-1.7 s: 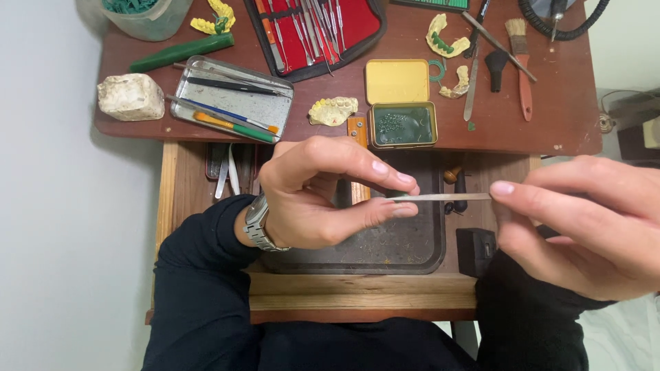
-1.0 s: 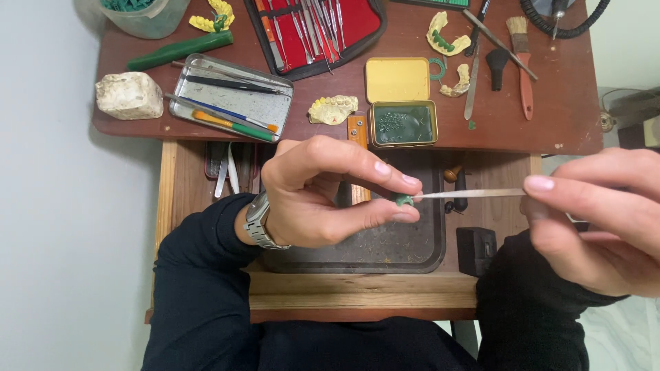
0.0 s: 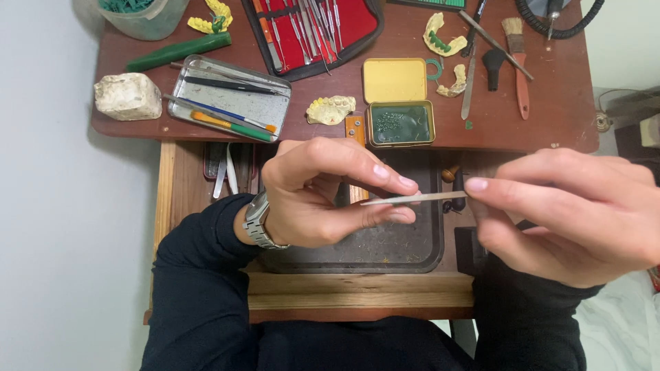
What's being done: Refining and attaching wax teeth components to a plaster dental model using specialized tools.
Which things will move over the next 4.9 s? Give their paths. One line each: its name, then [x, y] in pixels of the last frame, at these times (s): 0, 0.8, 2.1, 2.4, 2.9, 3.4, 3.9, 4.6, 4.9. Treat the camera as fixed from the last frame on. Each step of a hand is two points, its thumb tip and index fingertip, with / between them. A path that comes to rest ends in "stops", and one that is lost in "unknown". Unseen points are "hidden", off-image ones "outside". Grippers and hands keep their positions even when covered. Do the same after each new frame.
thin metal needle file: [438, 196] [446, 197] [457, 186] [452, 190] [455, 191] [455, 190] [463, 191] [484, 191] [496, 182]
left hand: [403, 221]/[378, 176] [408, 223]/[376, 173] [406, 219]/[384, 193] [403, 220]/[384, 187] [405, 216]/[383, 180] [406, 223]/[382, 182] [409, 227]/[385, 183] [405, 226]/[381, 182] [408, 232]/[387, 184]
right hand: [477, 203]/[476, 181] [483, 209]/[481, 185] [489, 181]/[491, 163] [484, 187]/[483, 168] [488, 189]/[485, 170] [492, 189]/[486, 168] [499, 188]/[492, 170] [514, 187]/[513, 169] [524, 180]/[530, 162]

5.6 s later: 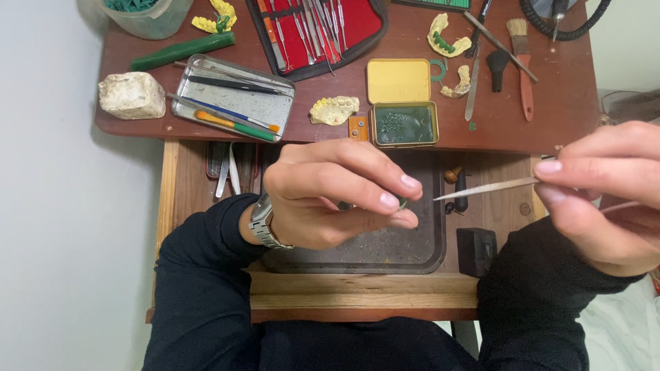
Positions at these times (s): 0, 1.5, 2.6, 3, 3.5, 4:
thin metal needle file: [507, 184] [469, 200] [483, 205] [467, 198] [483, 194] [454, 195]
left hand: [408, 227]/[389, 209] [406, 224]/[378, 182] [399, 224]/[375, 197] [404, 221]/[383, 196] [402, 216]/[362, 160] [404, 217]/[366, 161]
right hand: [539, 190]/[550, 164] [508, 207]/[508, 186] [519, 208]/[526, 192] [504, 210]/[506, 189] [519, 198]/[527, 181] [491, 213]/[493, 184]

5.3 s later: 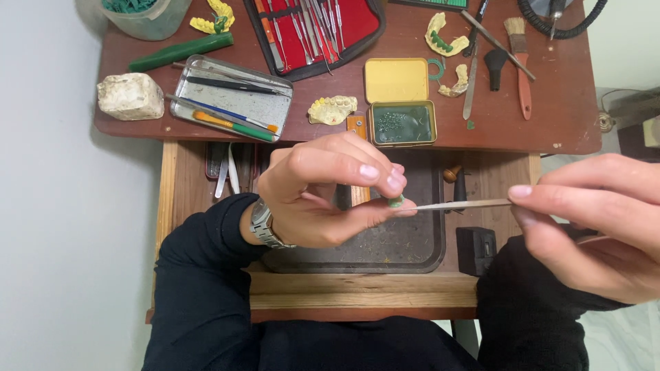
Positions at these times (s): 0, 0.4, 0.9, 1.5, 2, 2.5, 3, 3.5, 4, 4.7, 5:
thin metal needle file: [478, 203] [467, 202] [474, 203] [465, 198] [478, 202] [458, 202] [488, 213] [385, 254] [399, 222] [410, 218] [410, 218]
small green wax teeth piece: [395, 201] [398, 207] [399, 205] [395, 206] [399, 206] [401, 196] [402, 187] [404, 178] [399, 170] [404, 169] [413, 157]
small black soft brush: [495, 68] [495, 68] [495, 68] [495, 68] [495, 68] [495, 68] [495, 68] [495, 68] [495, 68] [513, 57] [510, 97]
left hand: [406, 212]/[367, 173] [407, 209]/[368, 184] [403, 208]/[368, 186] [405, 214]/[365, 184] [410, 207]/[362, 182] [408, 210]/[367, 175] [408, 210]/[365, 177] [410, 192]/[394, 185] [408, 178]/[391, 174] [418, 178]/[404, 159] [417, 168]/[399, 165]
right hand: [525, 218]/[520, 188] [505, 205]/[503, 187] [512, 210]/[507, 187] [502, 214]/[500, 186] [519, 210]/[511, 183] [489, 207]/[485, 189] [526, 216]/[519, 192] [418, 249]/[406, 240] [413, 218]/[409, 214] [523, 81]/[535, 75] [519, 129]/[567, 83]

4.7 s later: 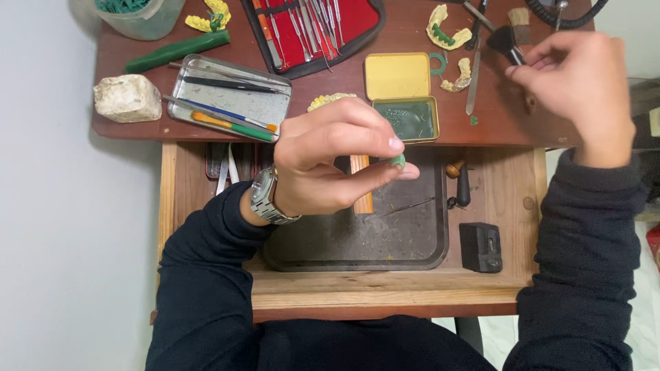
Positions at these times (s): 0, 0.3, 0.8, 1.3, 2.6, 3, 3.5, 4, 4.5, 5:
small green wax teeth piece: [397, 161] [406, 149] hidden hidden [406, 154] [408, 166] [402, 174] [403, 178] [388, 180] [395, 178]
small black soft brush: [508, 47] [501, 83] [428, 152] [417, 155] [484, 169] [460, 168] [452, 167] [444, 170] [446, 198] [427, 209]
left hand: [412, 170]/[396, 149] [412, 160]/[392, 157] [404, 143]/[392, 93] [395, 147]/[391, 93] [410, 159]/[403, 93] [416, 186]/[411, 154] [420, 207]/[399, 163] [414, 209]/[402, 171] [382, 217]/[387, 164] [394, 217]/[389, 163]
right hand: [521, 73]/[533, 66] [516, 119]/[563, 70] [451, 169]/[460, 148] [432, 186]/[435, 167] [499, 193]/[518, 171] [480, 190]/[493, 166] [471, 186]/[490, 161] [461, 189]/[478, 165] [468, 221]/[489, 215] [446, 231]/[453, 220]

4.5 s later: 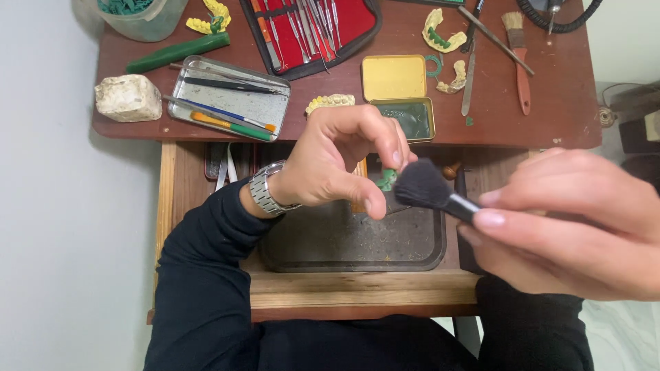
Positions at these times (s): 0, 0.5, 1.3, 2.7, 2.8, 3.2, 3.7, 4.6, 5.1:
small green wax teeth piece: [387, 179] [393, 178] [402, 167] [369, 106] [360, 101] [367, 100] [374, 111] [400, 132] [400, 147]
small black soft brush: [443, 197] [423, 206] [454, 157] [483, 79] [485, 72] stops
pale yellow plaster dental model: [328, 102] [328, 102] [328, 102] hidden hidden hidden [422, 49] [415, 111] [414, 136]
left hand: [380, 217]/[386, 164] [392, 216]/[387, 163] [400, 197]/[398, 159] [363, 121]/[359, 93] [365, 118]/[356, 88] [366, 118]/[352, 93] [371, 129]/[358, 99] [384, 150]/[358, 114] [395, 170]/[357, 126]
right hand: [465, 221]/[486, 215] [443, 230]/[450, 219] [460, 189]/[476, 185] [409, 81]/[412, 63] [384, 111]/[375, 80] [341, 101]/[352, 87] [425, 61]/[450, 10] [399, 128]/[462, 135] [409, 157]/[459, 146]

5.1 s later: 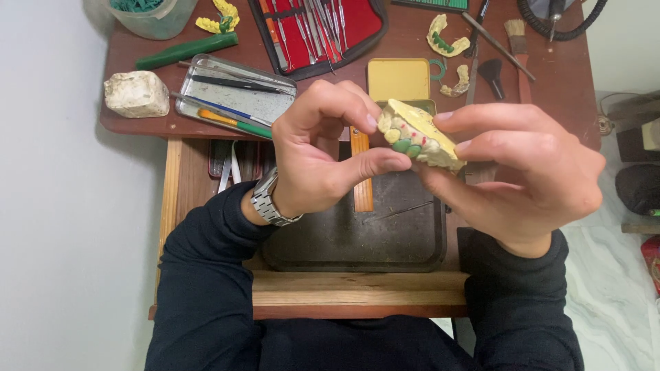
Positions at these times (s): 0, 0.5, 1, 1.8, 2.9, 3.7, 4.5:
small green wax teeth piece: [406, 147] [422, 192] [421, 200] [412, 190] [414, 188] [428, 198] [419, 198]
pale yellow plaster dental model: [421, 136] [434, 167] [438, 167] [438, 172] [461, 188] [463, 192] [450, 205]
left hand: [401, 170]/[365, 125] [417, 205]/[403, 161] [422, 202]/[410, 181] [417, 188]/[403, 172] [418, 210]/[407, 179] [412, 214]/[408, 198] [405, 260]/[402, 190]
right hand: [414, 158]/[465, 147] [440, 185]/[495, 159] [444, 167]/[491, 176] [439, 198]/[474, 193] [452, 200]/[503, 170] [465, 210]/[505, 174] [447, 207]/[482, 177]

